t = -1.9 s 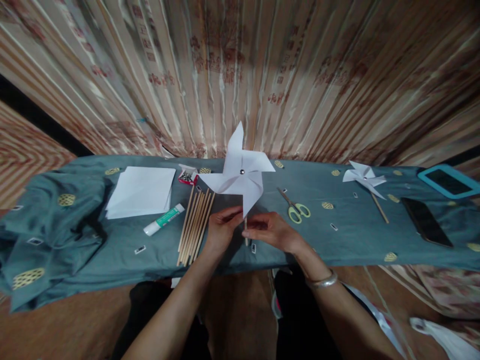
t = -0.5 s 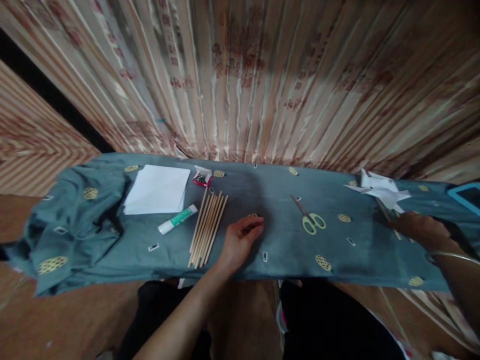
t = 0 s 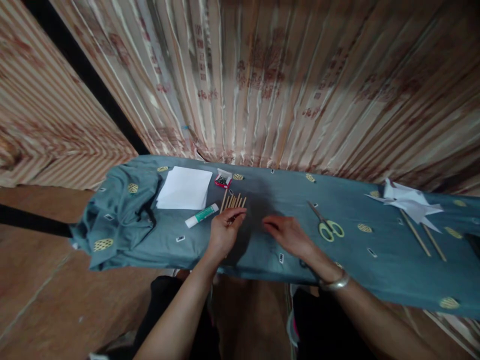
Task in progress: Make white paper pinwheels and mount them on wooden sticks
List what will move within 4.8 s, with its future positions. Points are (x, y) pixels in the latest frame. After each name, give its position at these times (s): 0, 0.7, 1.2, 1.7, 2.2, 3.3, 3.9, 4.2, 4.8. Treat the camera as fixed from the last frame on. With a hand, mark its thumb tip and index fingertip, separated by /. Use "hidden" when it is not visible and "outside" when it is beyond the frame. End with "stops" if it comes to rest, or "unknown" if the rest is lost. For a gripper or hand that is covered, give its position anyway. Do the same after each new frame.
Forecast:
square white paper sheet: (185, 188) (185, 188) (184, 190) (242, 178) (311, 202) (273, 227) (271, 226) (276, 228) (277, 230)
left hand: (244, 214)/(248, 212) (237, 217)/(223, 191) (240, 222)/(227, 194) (239, 219)/(220, 191) (265, 222)/(245, 196) (256, 234)/(258, 216) (276, 264)/(276, 240) (263, 265)/(263, 241) (252, 253)/(253, 242)
right hand: (266, 225)/(260, 227) (194, 210)/(192, 192) (195, 202)/(193, 195) (263, 188)/(267, 192) (335, 219)/(331, 218) (290, 232)/(289, 218) (282, 240)/(285, 226) (306, 239)/(302, 229) (307, 240)/(304, 240)

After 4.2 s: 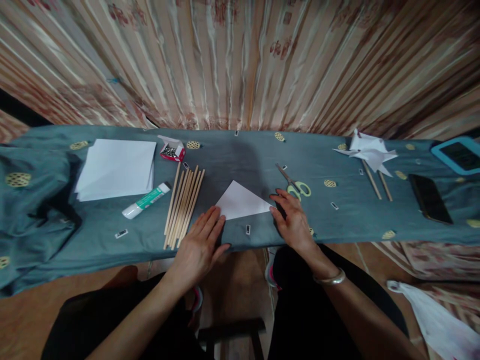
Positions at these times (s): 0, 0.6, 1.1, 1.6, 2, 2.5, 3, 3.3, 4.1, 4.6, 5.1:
square white paper sheet: (239, 202) (239, 204) (243, 197) (257, 207) (251, 223) (252, 216) (230, 207) (228, 204) (226, 198) stops
left hand: (227, 244)/(225, 218) (212, 235)/(213, 222) (226, 212)/(227, 193) (232, 215)/(238, 218) (227, 215)/(228, 216) (231, 237)/(251, 225) (215, 229)/(221, 224) (211, 217)/(213, 209) (234, 232)/(231, 207) stops
right hand: (272, 207)/(268, 197) (272, 209)/(270, 209) (277, 208)/(274, 207) (274, 229)/(270, 207) (285, 232)/(269, 225) (262, 236)/(253, 231) (252, 224)/(245, 224) (245, 205)/(242, 205) (240, 196)/(238, 193) (240, 196)/(238, 193) (232, 208)/(237, 188)

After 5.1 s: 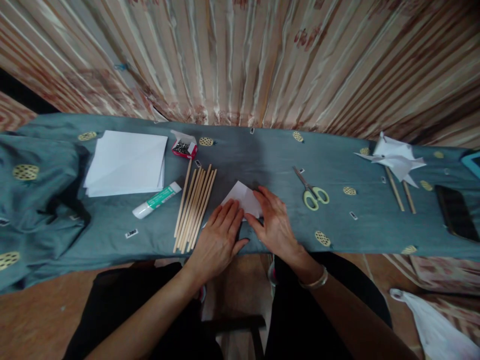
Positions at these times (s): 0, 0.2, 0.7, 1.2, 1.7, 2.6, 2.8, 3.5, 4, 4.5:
square white paper sheet: (240, 200) (241, 201) (243, 205) (242, 207) (245, 207) (247, 194) (238, 184) (207, 171) (211, 173) (220, 177)
green-handled scissors: (311, 192) (311, 192) (311, 192) (311, 192) (311, 192) (308, 194) (306, 193) (276, 232) (278, 249) (278, 251)
left hand: (249, 240)/(244, 212) (249, 243)/(243, 212) (242, 252)/(236, 220) (229, 255)/(222, 232) (215, 241)/(204, 205) (239, 214)/(230, 199) (229, 205)/(221, 193) (191, 188)/(187, 183) (199, 193)/(193, 192) (208, 196)/(201, 195)
right hand: (247, 212)/(252, 191) (252, 214)/(258, 191) (282, 210)/(279, 194) (281, 210)/(273, 198) (282, 211)/(282, 208) (314, 201)/(311, 190) (310, 201)/(309, 193) (280, 242)/(265, 223) (286, 271)/(258, 241) (285, 274)/(258, 242)

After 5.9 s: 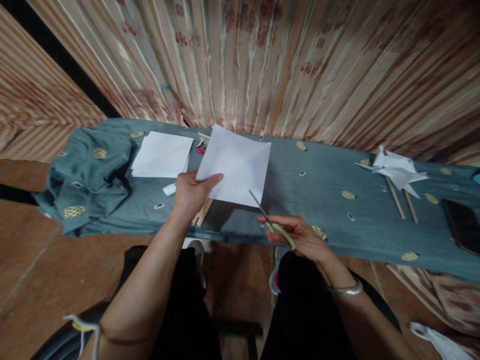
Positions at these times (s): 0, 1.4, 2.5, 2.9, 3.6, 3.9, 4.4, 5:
square white paper sheet: (235, 167) (247, 175) (254, 179) (253, 181) (254, 182) (237, 170) (259, 215) (270, 183)
green-handled scissors: (271, 223) (272, 220) (275, 219) (275, 220) (274, 220) (290, 225) (286, 202) (302, 188)
left hand: (225, 176)/(219, 175) (236, 183)/(228, 178) (243, 187)/(236, 185) (243, 188)/(235, 186) (244, 189)/(237, 185) (230, 180)/(222, 179) (245, 211)/(240, 215) (277, 216)/(263, 189)
right hand: (268, 237)/(256, 220) (271, 236)/(261, 222) (272, 233)/(263, 222) (272, 232)/(262, 221) (270, 232)/(259, 223) (291, 235)/(276, 225) (280, 211)/(282, 194) (284, 194)/(294, 186)

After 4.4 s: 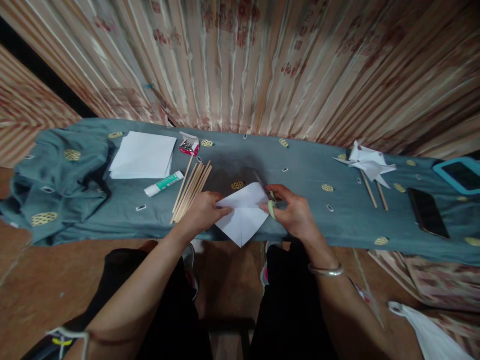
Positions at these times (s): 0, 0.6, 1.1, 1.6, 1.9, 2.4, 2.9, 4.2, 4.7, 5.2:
square white paper sheet: (243, 212) (252, 180) (233, 175) (211, 159) (220, 162) (223, 164) (225, 166) (227, 168) (227, 169) (231, 172)
green-handled scissors: (268, 198) (282, 184) (271, 194) (253, 221) (253, 220) (252, 218) stops
left hand: (230, 209)/(225, 213) (257, 211)/(246, 187) (219, 176)/(214, 168) (196, 163)/(194, 153) (205, 166)/(205, 157) (207, 167)/(206, 158) (210, 169)/(209, 160) (211, 170)/(209, 160) (213, 171)/(210, 161) (216, 173)/(211, 162)
right hand: (263, 207)/(264, 190) (265, 190)/(275, 182) (255, 199)/(261, 192) (242, 237)/(243, 229) (242, 233)/(244, 229) (241, 231)/(243, 226) (241, 229)/(243, 225) stops

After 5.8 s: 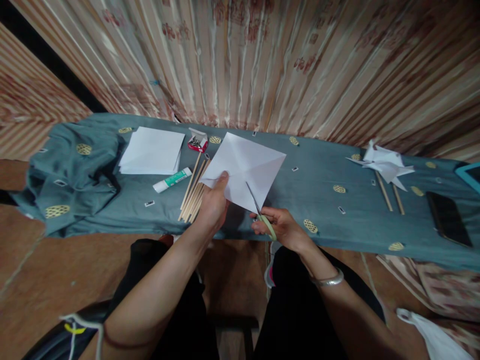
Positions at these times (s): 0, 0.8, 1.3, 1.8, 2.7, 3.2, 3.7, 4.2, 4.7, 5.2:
square white paper sheet: (243, 170) (245, 174) (237, 169) (259, 193) (257, 174) (222, 151) (231, 157) stops
green-handled scissors: (260, 214) (260, 213) (261, 218) (317, 186) (301, 185) (262, 219) (259, 219) stops
left hand: (228, 172)/(222, 160) (230, 174)/(224, 163) (223, 169)/(219, 158) (242, 185)/(238, 177) (248, 180)/(252, 177) (209, 161)/(213, 154) (219, 164)/(222, 157) (219, 164)/(224, 158) (218, 163)/(223, 156) (216, 162)/(222, 155)
right hand: (250, 228)/(250, 220) (250, 225)/(251, 221) (253, 239)/(254, 227) (301, 190)/(299, 186) (281, 184)/(289, 181) (258, 229)/(248, 224) (251, 230)/(245, 226) (251, 228)/(246, 224) (250, 230)/(245, 224) (248, 231)/(247, 223)

